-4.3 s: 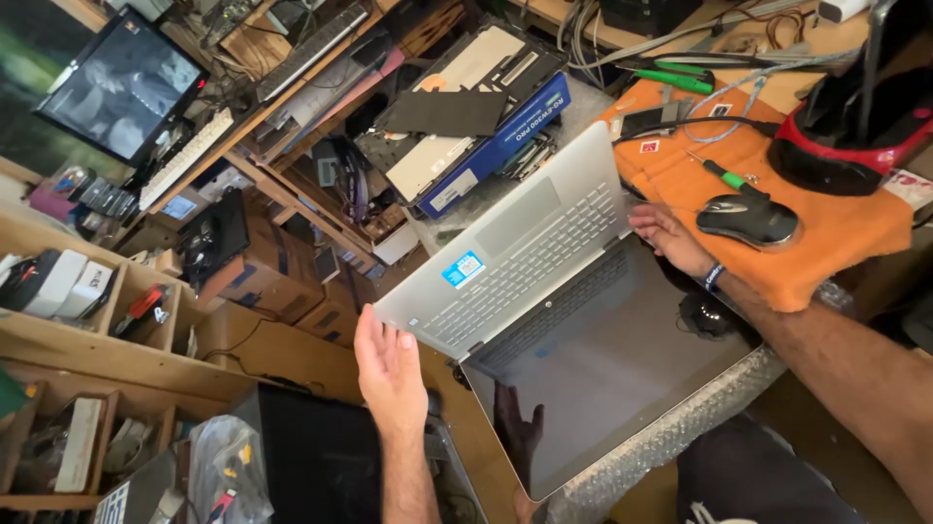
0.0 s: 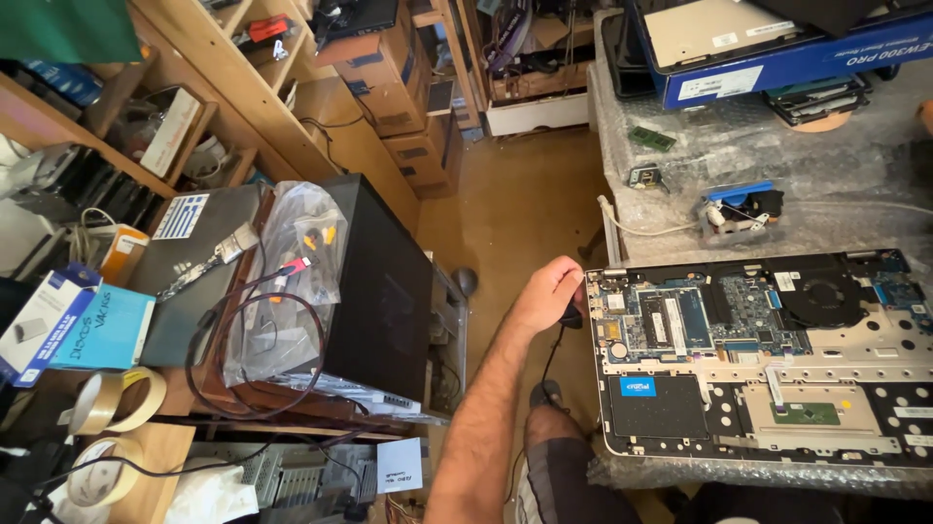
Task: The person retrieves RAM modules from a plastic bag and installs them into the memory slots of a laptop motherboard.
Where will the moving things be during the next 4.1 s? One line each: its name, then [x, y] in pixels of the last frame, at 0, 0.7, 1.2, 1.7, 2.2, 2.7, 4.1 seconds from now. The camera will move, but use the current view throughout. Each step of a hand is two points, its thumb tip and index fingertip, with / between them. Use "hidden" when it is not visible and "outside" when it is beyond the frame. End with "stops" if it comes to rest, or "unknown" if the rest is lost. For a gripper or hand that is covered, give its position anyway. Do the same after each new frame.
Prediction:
black charger cable: [561, 332] [536, 346] outside outside [290, 295] [248, 280] [274, 268]
left hand: [579, 273]/[582, 282] [533, 283]/[544, 286] outside outside/[433, 518] outside [223, 464]/[223, 464] [187, 420]/[192, 387]

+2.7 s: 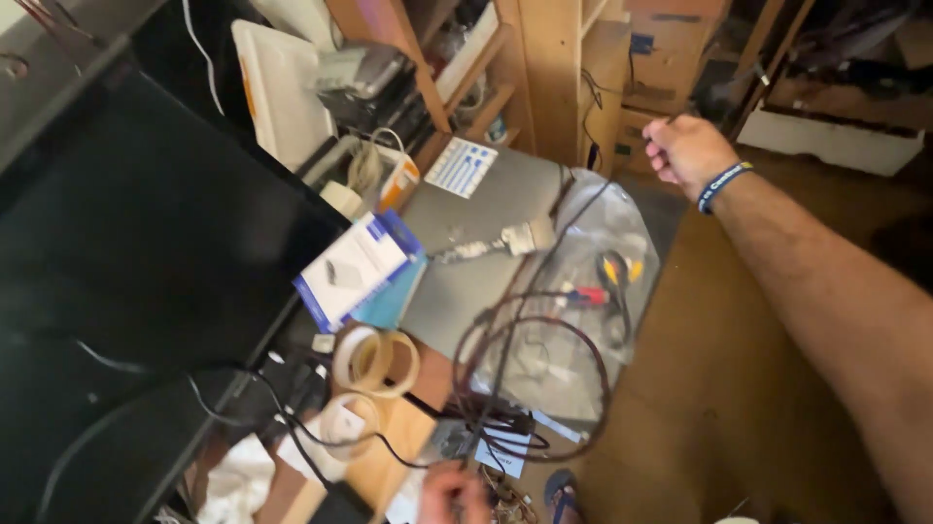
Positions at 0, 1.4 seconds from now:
black charger cable: [536, 279] [556, 269]
left hand: [471, 481]/[469, 479] [503, 471]/[494, 414]
right hand: [650, 128]/[643, 139] [635, 356]/[637, 319]

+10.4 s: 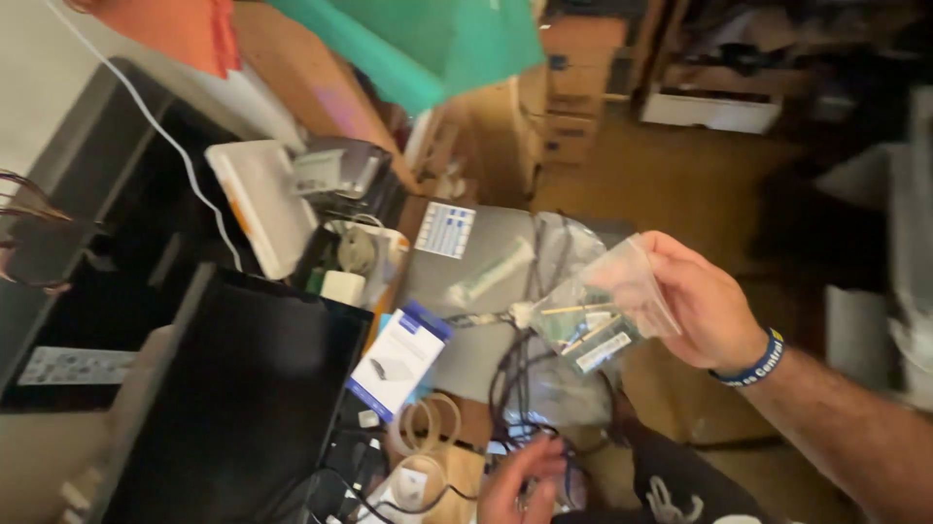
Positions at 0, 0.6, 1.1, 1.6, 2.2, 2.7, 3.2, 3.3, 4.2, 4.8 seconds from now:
clear plastic bag of RAM modules: [601, 309] [801, 488] outside outside outside outside outside outside outside outside
green RAM module with white label: hidden [765, 489] outside outside outside outside outside outside hidden hidden
left hand: [560, 475]/[555, 432] outside/[760, 500] outside outside outside outside outside outside outside outside
right hand: [637, 260]/[630, 272] [924, 456]/[864, 453] outside outside outside outside outside outside outside outside

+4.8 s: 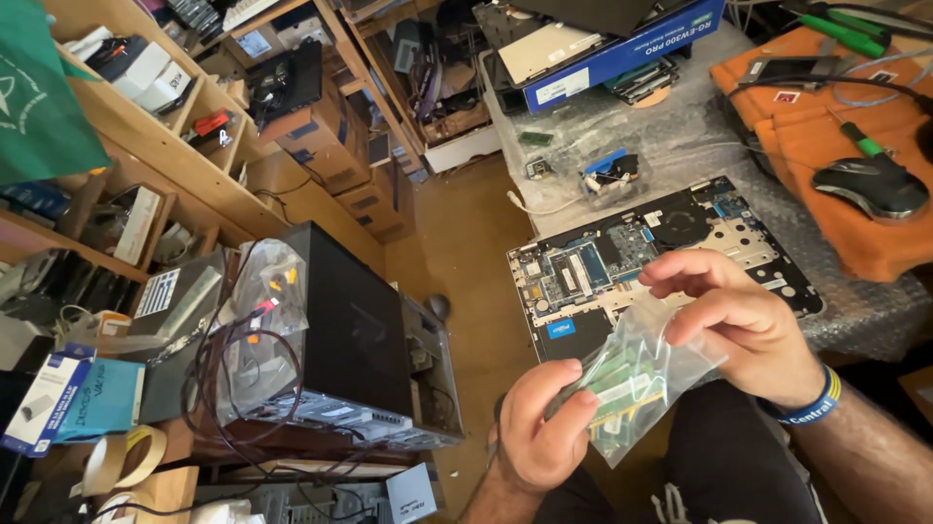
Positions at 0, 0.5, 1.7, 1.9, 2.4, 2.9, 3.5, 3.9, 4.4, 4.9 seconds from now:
clear plastic bag of RAM modules: [639, 378] [631, 380] [596, 365] [596, 363] [587, 361] [582, 362] [585, 361] [578, 333] stops
green RAM module with white label: hidden hidden [578, 374] [577, 372] [570, 376] [565, 375] [567, 376] [562, 343] stops
left hand: [580, 397]/[585, 394] [564, 397]/[576, 396] [593, 410]/[582, 373] [594, 408]/[580, 370] [586, 405]/[570, 366] [577, 404]/[567, 369] [573, 401]/[563, 370] [563, 366]/[555, 349] [569, 370]/[565, 350] [564, 365]/[564, 350]
right hand: [690, 331]/[668, 343] [684, 338]/[663, 348] [639, 332]/[656, 323] [637, 335]/[646, 321] [642, 346]/[642, 322] [647, 344]/[642, 322] [640, 340]/[648, 325] [632, 306]/[641, 307] [630, 314]/[629, 302] [640, 310]/[635, 318]

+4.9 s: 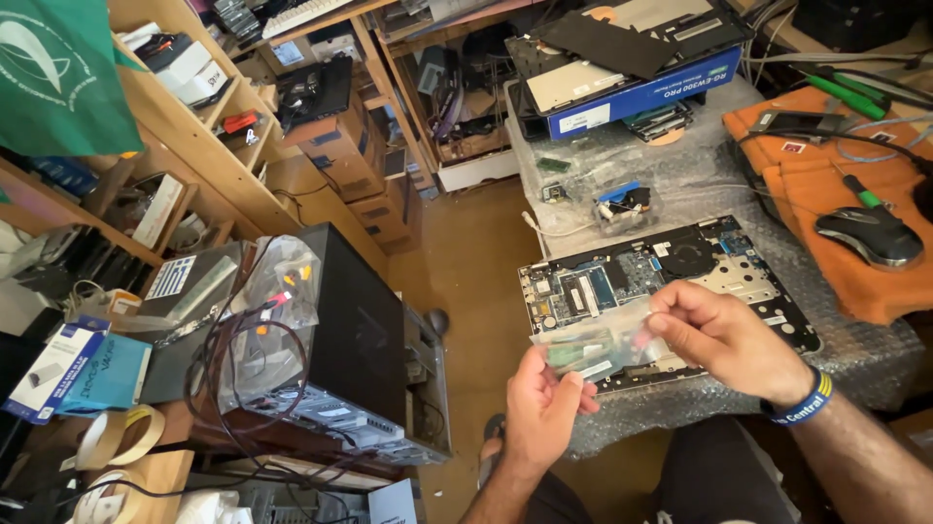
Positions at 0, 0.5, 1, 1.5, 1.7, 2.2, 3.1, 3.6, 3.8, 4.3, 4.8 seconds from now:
clear plastic bag of RAM modules: [595, 345] [595, 351] [597, 354] [592, 356] [590, 355] [574, 360] stops
green RAM module with white label: [579, 352] [581, 354] [585, 354] [593, 349] [594, 351] [674, 309] [635, 327] stops
left hand: [574, 375]/[575, 361] [575, 374]/[578, 354] [578, 381]/[579, 368] [573, 383]/[577, 365] [574, 383]/[577, 369] [551, 388]/[557, 373] stops
right hand: [653, 325]/[647, 333] [646, 361]/[616, 347] [645, 353]/[617, 341] [649, 345]/[621, 336] [647, 350]/[623, 345] [679, 311]/[688, 293] [683, 339]/[686, 337] [680, 338]/[688, 339] stops

